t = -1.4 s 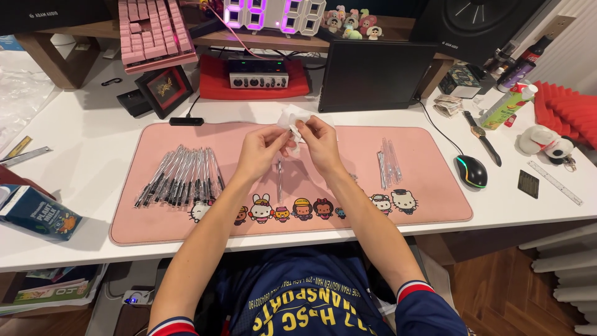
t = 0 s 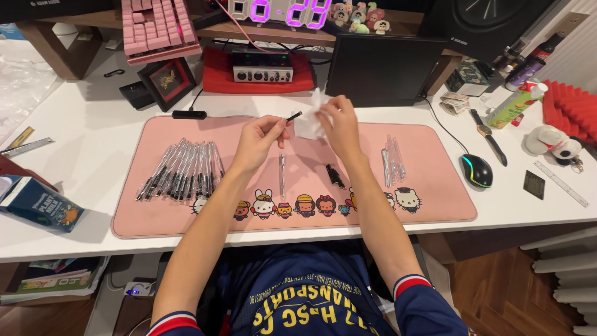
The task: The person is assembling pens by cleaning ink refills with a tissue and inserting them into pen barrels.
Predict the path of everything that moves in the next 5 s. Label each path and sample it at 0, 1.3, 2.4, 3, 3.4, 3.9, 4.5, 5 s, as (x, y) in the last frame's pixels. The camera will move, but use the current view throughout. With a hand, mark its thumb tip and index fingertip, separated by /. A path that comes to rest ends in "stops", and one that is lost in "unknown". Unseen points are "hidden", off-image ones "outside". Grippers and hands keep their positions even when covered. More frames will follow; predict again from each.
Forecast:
black pen clicker piece: (294, 117) (306, 113) (321, 106) (321, 109) (317, 114) (305, 120) (302, 121) (298, 120)
clear pen barrel with refill: (281, 174) (283, 160) (292, 136) (291, 134) (292, 135) (291, 134) (289, 135) (286, 136)
left hand: (284, 121)/(290, 122) (290, 168)/(273, 174) (293, 140)/(293, 136) (293, 136)/(292, 131) (294, 138)/(294, 132) (293, 138)/(293, 132) stops
right hand: (317, 113)/(320, 109) (319, 113)/(319, 101) (334, 104)/(333, 95) (333, 106)/(335, 98) (328, 108)/(331, 101) (313, 115)/(316, 108) (310, 115)/(311, 107) (305, 121)/(304, 109)

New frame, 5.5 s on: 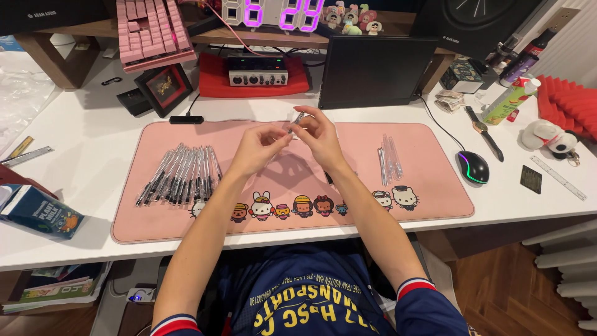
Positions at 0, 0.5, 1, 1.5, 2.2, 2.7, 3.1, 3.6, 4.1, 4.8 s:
black pen clicker piece: (298, 118) (299, 113) (295, 116) (299, 113) (296, 116) (278, 160) (264, 122) hidden hidden hidden
clear pen barrel with refill: (286, 135) (287, 133) (287, 135) (288, 133) (277, 115) (284, 147) (283, 121) (215, 124) (186, 170) hidden
left hand: (293, 141)/(289, 135) (290, 140)/(289, 136) (290, 142)/(289, 137) (292, 142)/(291, 136) (264, 115)/(264, 109) (288, 141)/(296, 140) (276, 125)/(279, 117) (214, 125)/(211, 117) (182, 173)/(192, 167) (278, 140)/(287, 134)
right hand: (292, 128)/(296, 106) (293, 126)/(301, 102) (291, 126)/(297, 105) (291, 126)/(303, 98) (302, 117)/(303, 117) (301, 117)/(292, 116) (303, 119)/(300, 120) (296, 129)/(288, 125) (338, 159)/(335, 148) (411, 163)/(414, 160)

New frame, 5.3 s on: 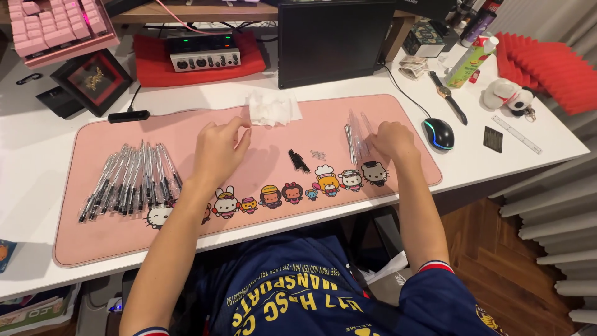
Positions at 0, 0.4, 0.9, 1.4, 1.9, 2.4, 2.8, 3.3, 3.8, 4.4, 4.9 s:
white tissue: (271, 108) (271, 108) (271, 108) (265, 111) (214, 92) (231, 92) (249, 88) (279, 79) (238, 91) (233, 136) (230, 149)
clear empty pen barrel: (368, 133) (300, 87) (210, 95) (201, 95) (235, 119) (245, 105) (256, 109) (268, 108) (255, 89) (232, 109) (218, 111)
left hand: (248, 133)/(248, 129) (267, 113)/(273, 116) (214, 102)/(218, 103) (201, 98)/(209, 101) (236, 108)/(240, 109) (243, 111)/(249, 112) (251, 115)/(259, 118) (254, 121)/(261, 127) (250, 117)/(251, 119) (225, 99)/(231, 97) (205, 94)/(207, 94)
right hand: (372, 136)/(382, 141) (314, 109)/(317, 107) (236, 110)/(240, 106) (258, 98)/(257, 91) (242, 102)/(240, 102) (252, 100)/(247, 101) (262, 88)/(256, 83) (295, 74)/(290, 73) (257, 99)/(253, 105) (241, 125)/(241, 135) (240, 138)/(236, 146)

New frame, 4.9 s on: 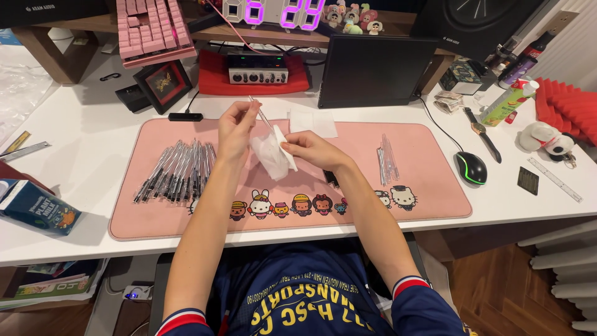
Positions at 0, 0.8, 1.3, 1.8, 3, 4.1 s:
white tissue: (274, 153) (275, 151) (282, 146) (300, 109) (293, 124) (293, 124)
clear empty pen barrel: (265, 119) (258, 110) (249, 102) (260, 113) (269, 133) (262, 114)
small metal spring: hidden hidden hidden hidden (346, 168) (300, 121)
left hand: (257, 103)/(258, 104) (255, 102)/(256, 101) (251, 102)/(258, 99) (258, 110)/(269, 110) (273, 150)/(269, 135) (258, 109)/(256, 109)
right hand: (281, 146)/(275, 153) (280, 140)/(276, 150) (285, 136)/(281, 145) (303, 125)/(299, 111) (347, 171)/(349, 168) (306, 123)/(301, 115)

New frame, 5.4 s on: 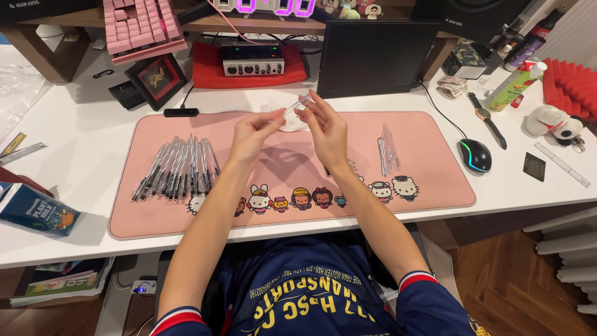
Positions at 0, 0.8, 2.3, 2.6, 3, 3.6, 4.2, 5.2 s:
white tissue: (292, 118) (292, 118) (292, 118) (292, 118) (292, 118) (292, 118) (285, 121) (289, 101)
clear empty pen barrel: (288, 111) (293, 131) (270, 162) (271, 164) (271, 170) stops
thin ink refill: hidden hidden (382, 155) (370, 146) (351, 130) (315, 101) (258, 91) (290, 119)
left hand: (285, 118)/(282, 112) (300, 141)/(298, 133) (272, 150)/(264, 155) (274, 153)/(263, 156) (282, 142)/(263, 150) (302, 130)/(305, 138) (267, 115)/(272, 120) (292, 129)/(296, 127)
right hand: (307, 112)/(310, 91) (305, 112)/(306, 98) (376, 145)/(385, 142) (378, 145)/(385, 142) (382, 142)/(385, 141) (316, 105)/(317, 105) (298, 125)/(297, 119) (290, 109)/(290, 117)

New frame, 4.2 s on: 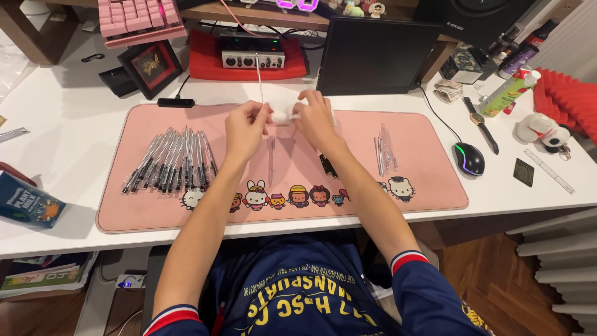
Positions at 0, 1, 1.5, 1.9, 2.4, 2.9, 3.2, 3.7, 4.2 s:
white tissue: (285, 115) (291, 93) (328, 80) (300, 94) (296, 103) (286, 134) (282, 133) (291, 133) (290, 135)
thin ink refill: (259, 82) (291, 113) (307, 113) (299, 102) (281, 113) (281, 110) (274, 110) (281, 106) (275, 94)
left hand: (267, 107)/(273, 113) (293, 123)/(297, 121) (295, 131)/(298, 130) (294, 121)/(297, 119) (281, 102)/(285, 116) (285, 108)/(285, 106) (275, 99)/(275, 104) (287, 109)/(285, 108) (284, 107)/(282, 106)
right hand: (297, 119)/(296, 114) (292, 102)/(291, 110) (337, 83)/(333, 85) (301, 102)/(299, 99) (302, 103)/(299, 112) (281, 128)/(285, 137) (284, 127)/(289, 136) (288, 122)/(294, 132) (287, 122)/(291, 132)

